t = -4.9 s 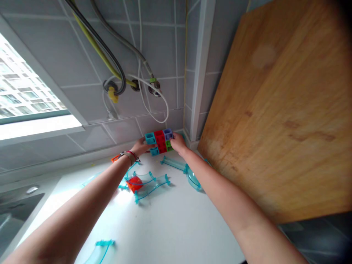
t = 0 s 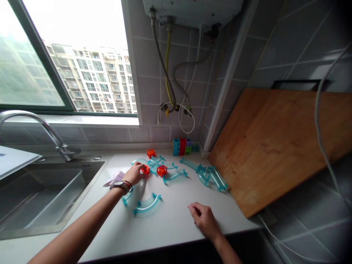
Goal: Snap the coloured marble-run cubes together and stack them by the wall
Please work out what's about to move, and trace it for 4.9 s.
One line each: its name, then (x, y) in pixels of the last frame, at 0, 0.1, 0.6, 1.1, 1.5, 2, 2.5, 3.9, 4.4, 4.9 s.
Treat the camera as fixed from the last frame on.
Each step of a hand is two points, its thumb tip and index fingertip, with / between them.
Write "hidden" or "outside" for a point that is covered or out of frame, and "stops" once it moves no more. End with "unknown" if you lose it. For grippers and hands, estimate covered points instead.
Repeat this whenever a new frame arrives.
orange marble-run cube: (145, 171) (146, 171) (151, 173) (150, 170) (148, 167) (164, 172) (163, 171) (160, 167) stops
orange marble-run cube: (162, 171) (162, 171) (164, 172) (169, 173) (173, 171) (172, 171) (177, 170) (170, 169) stops
left hand: (147, 172)/(146, 169) (148, 173)/(146, 170) (153, 176)/(152, 175) (154, 173)/(153, 172) (154, 169)/(150, 172) (170, 173)/(168, 175) (163, 166)/(164, 167) (164, 169)/(161, 164) (164, 167)/(162, 163) (163, 166)/(161, 164)
right hand: (190, 208)/(187, 211) (187, 204)/(184, 210) (163, 176)/(160, 169) (168, 174)/(167, 166) (171, 167)/(174, 169) (174, 164)/(175, 169) (181, 161)/(176, 162) (168, 170)/(172, 164) (168, 169)/(173, 164) (164, 175)/(169, 161)

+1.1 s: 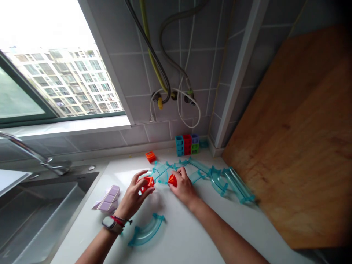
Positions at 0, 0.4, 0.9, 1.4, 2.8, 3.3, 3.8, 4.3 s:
orange marble-run cube: (147, 184) (141, 183) (164, 186) (161, 183) (158, 179) (158, 180) (157, 181) (156, 187)
orange marble-run cube: (174, 180) (178, 178) (176, 178) (182, 176) (172, 178) (172, 178) (171, 180) (172, 186)
left hand: (152, 187)/(151, 185) (149, 186)/(145, 189) (173, 188)/(170, 190) (162, 179)/(165, 178) (163, 183)/(160, 174) (163, 182)/(161, 172) (161, 179)/(161, 173) (162, 185)/(164, 177)
right hand: (171, 183)/(169, 174) (175, 175)/(178, 177) (178, 173)/(179, 178) (186, 167)/(180, 169) (168, 185)/(175, 173) (169, 183)/(175, 173) (164, 193)/(170, 170) (163, 196)/(168, 178)

